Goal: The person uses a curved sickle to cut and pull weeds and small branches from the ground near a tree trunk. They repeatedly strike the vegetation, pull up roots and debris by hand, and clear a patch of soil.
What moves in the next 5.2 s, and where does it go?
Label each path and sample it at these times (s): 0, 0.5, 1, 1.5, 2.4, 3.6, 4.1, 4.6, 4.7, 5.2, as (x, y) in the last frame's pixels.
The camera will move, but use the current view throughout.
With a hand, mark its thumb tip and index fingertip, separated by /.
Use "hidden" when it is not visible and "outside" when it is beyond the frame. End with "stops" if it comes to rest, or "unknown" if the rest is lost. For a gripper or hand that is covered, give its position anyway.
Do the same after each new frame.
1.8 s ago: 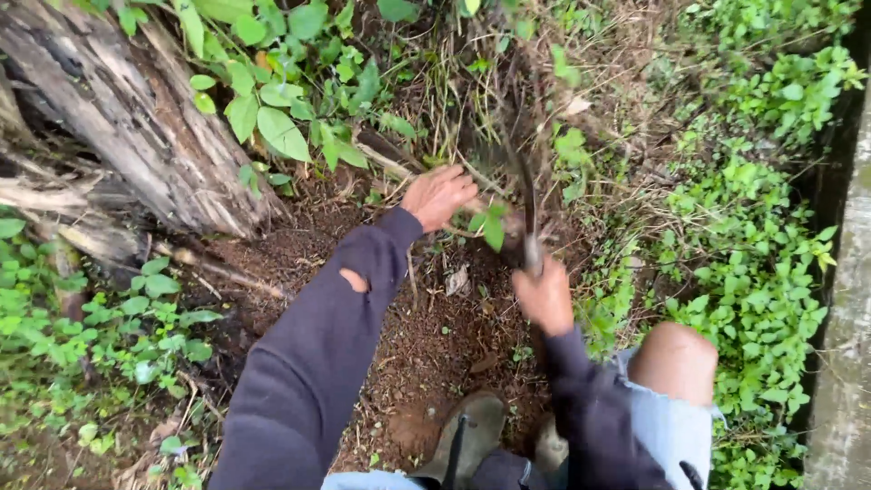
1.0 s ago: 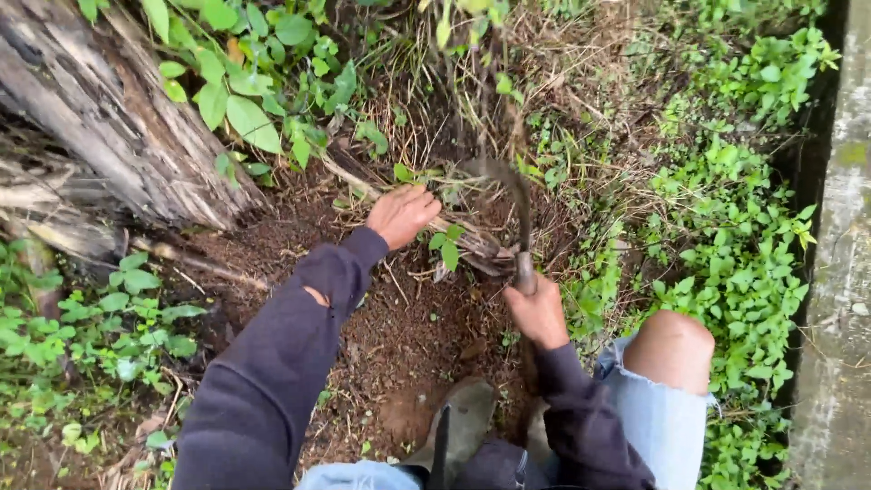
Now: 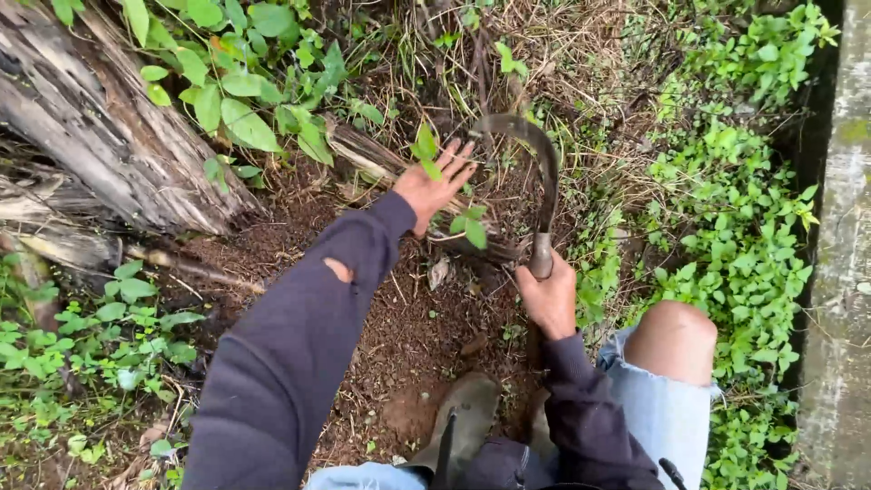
curved sickle with wooden handle: (546, 222) (586, 247) (529, 245) (603, 174) (551, 243) (590, 168) (514, 129) (507, 241) (503, 248) (573, 190)
bundle of dried stalks and weeds: (419, 193) (407, 198) (445, 171) (426, 190) (469, 148) (427, 198) (407, 219) (382, 209) (393, 177) (402, 178)
left hand: (424, 224)/(471, 170) (416, 222)/(427, 207) (462, 206)/(515, 144) (438, 216)/(445, 192) (473, 184)/(539, 126) (454, 203)/(459, 199) (422, 240)/(437, 221) (408, 217)/(438, 181) (430, 185)/(477, 163) (424, 184)/(426, 178)
right hand: (523, 277)/(526, 273) (545, 284)/(549, 282) (508, 299)/(514, 293) (556, 225)/(558, 224) (536, 299)/(540, 294) (544, 220)/(546, 218) (513, 187)/(513, 173) (498, 287)/(505, 273) (499, 292)/(505, 280) (538, 235)/(543, 224)

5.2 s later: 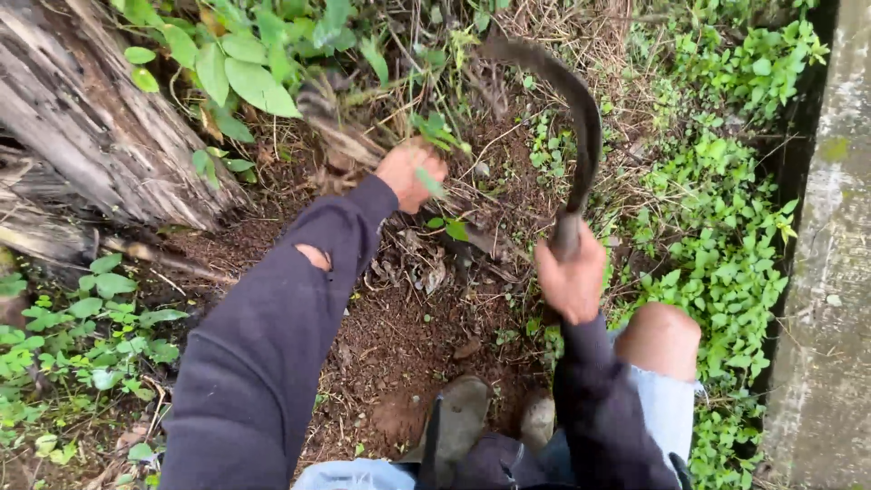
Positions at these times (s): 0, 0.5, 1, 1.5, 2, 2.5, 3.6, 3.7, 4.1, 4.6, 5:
curved sickle with wooden handle: (576, 201) (495, 139) (451, 141) (488, 216) (473, 135) (506, 228) (537, 260) (542, 280) (585, 254) (550, 268) (600, 233)
bundle of dried stalks and weeds: (397, 177) (368, 221) (360, 230) (381, 159) (384, 164) (369, 229) (384, 253) (389, 254) (427, 210) (437, 203) (438, 201)
left hand: (420, 184)/(422, 178) (388, 231)/(397, 217) (385, 242)/(388, 220) (423, 204)/(465, 133) (416, 178)/(420, 163) (388, 237)/(394, 224) (423, 258)/(428, 248) (433, 261)/(438, 253) (465, 229)/(481, 217) (485, 219)/(504, 184) (478, 211)/(496, 184)
right hand: (538, 245)/(543, 234) (479, 202)/(479, 183) (462, 194)/(467, 179) (479, 277)/(487, 262) (484, 193)/(484, 181) (503, 263)/(502, 249) (522, 305)/(529, 299) (525, 322)/(533, 313) (547, 299)/(552, 298) (532, 314)/(539, 316) (560, 271)/(561, 273)

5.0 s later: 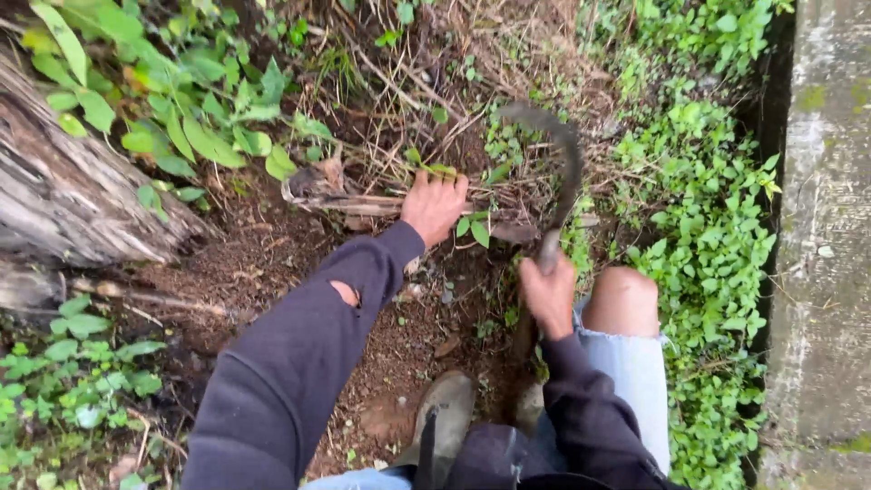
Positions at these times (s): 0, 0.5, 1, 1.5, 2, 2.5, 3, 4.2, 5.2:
curved sickle with wooden handle: (558, 220) (538, 209) (543, 218) (503, 214) (516, 207) (531, 204) (486, 221) (468, 233) (425, 253)
bundle of dried stalks and weeds: (399, 204) (394, 209) (394, 216) (388, 212) (388, 211) (397, 198) (333, 253) (313, 246) (282, 305)
left hand: (441, 210)/(454, 181) (442, 210)/(453, 187) (440, 211)/(452, 192) (446, 210)/(456, 189) (446, 210)/(464, 177) (442, 212)/(442, 179) (377, 261)/(381, 236) (367, 262)/(363, 221) (339, 294)/(322, 258)
right hand: (522, 262)/(524, 264) (513, 246)/(512, 250) (508, 252)/(511, 251) (484, 266)/(484, 270) (492, 260)/(492, 261) (502, 256)/(506, 254) (473, 277)/(475, 274) (450, 291)/(452, 292) (417, 297)/(421, 287)

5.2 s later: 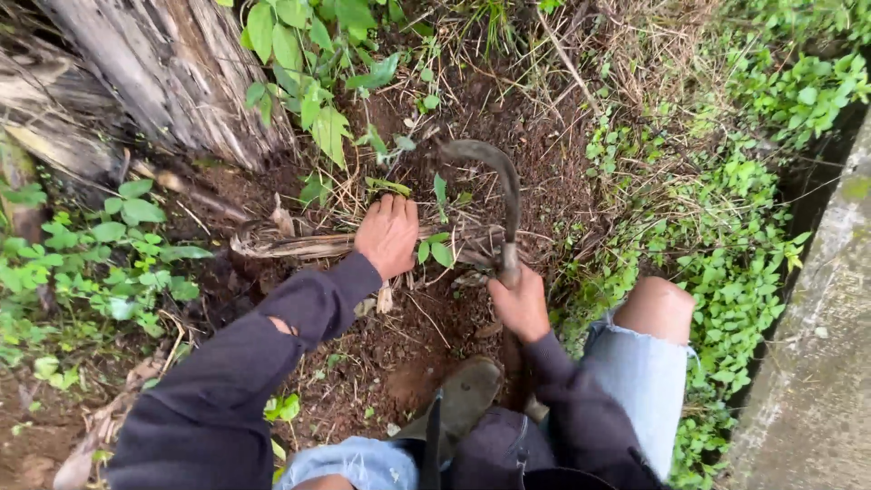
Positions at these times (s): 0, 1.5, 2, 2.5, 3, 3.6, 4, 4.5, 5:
curved sickle with wooden handle: (510, 233) (541, 246) (559, 235) (523, 163) (519, 202) (497, 179) (524, 185) (536, 192) (562, 203)
bundle of dried stalks and weeds: (351, 244) (371, 239) (398, 221) (340, 190) (347, 197) (343, 198) (340, 188) (372, 175) (343, 207)
left hand: (409, 249)/(404, 208) (413, 253)/(443, 212) (438, 248)/(468, 191) (381, 178)/(406, 146) (398, 192)/(419, 163) (399, 186)/(416, 161) (396, 194)/(429, 149) (425, 202)/(477, 139) (408, 207)/(430, 176)
right hand: (491, 273)/(495, 265) (511, 292)/(516, 280) (527, 285)/(532, 282) (495, 221)/(492, 216) (493, 250)/(491, 253) (487, 226)/(487, 228) (500, 231)/(498, 232) (521, 251)/(524, 245) (540, 253)/(541, 246)

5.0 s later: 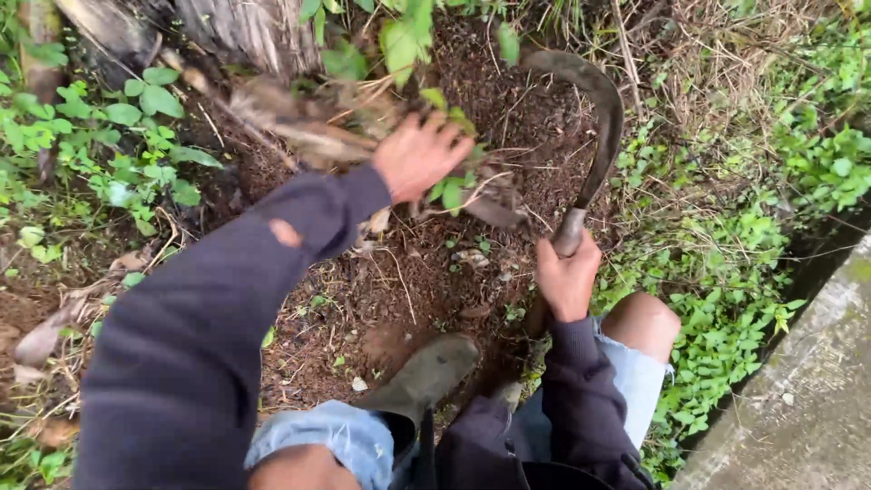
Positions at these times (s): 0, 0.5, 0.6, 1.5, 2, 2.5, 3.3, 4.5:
curved sickle with wooden handle: (582, 200) (490, 192) (471, 236) (453, 223) (460, 203) (387, 212) (406, 258) (304, 171)
bundle of dried stalks and weeds: (365, 151) (317, 210) (310, 209) (284, 270) (277, 276) (258, 255) (262, 249) (269, 338)
left hand: (429, 168)/(459, 141) (374, 240)/(407, 182) (374, 223)/(400, 187) (347, 266)/(364, 239) (328, 275)/(352, 238) (328, 252)/(347, 221) (328, 266)/(337, 200) (348, 337)/(366, 317)
right hand: (548, 244)/(551, 238) (474, 251)/(472, 246) (472, 284)/(471, 277) (444, 273)/(452, 262) (446, 265)/(447, 257) (404, 264)/(409, 267) (426, 317)/(428, 320) (342, 205)/(339, 182)

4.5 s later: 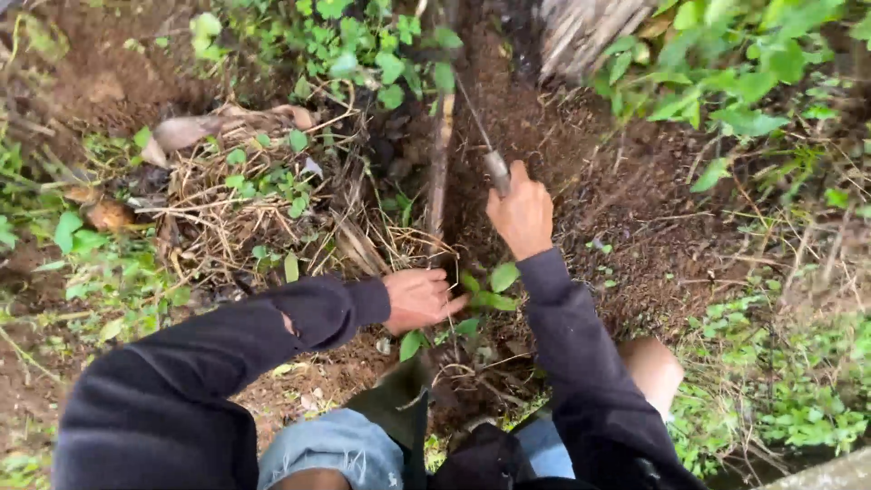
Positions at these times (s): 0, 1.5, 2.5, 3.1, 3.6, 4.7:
curved sickle with wooden handle: (489, 144) (486, 308) (473, 172) (472, 129) (385, 175) (600, 279)
bundle of dried stalks and weeds: (378, 265) (366, 193) (106, 108) (106, 108) (106, 108) hidden
long brown wooden stick: (441, 150) (441, 150) (441, 150) (381, 89) (202, 149) (256, 126)
left hand: (427, 306)/(454, 299) (422, 286)/(320, 222) (261, 150)/(175, 112) (355, 186)/(347, 187) (207, 169)/(157, 185) (381, 193)/(352, 111)
right hand: (496, 193)/(508, 174) (476, 374)/(483, 367) (452, 229)/(459, 219) (456, 178)/(465, 182) (405, 221)/(409, 213) (557, 300)/(567, 312)

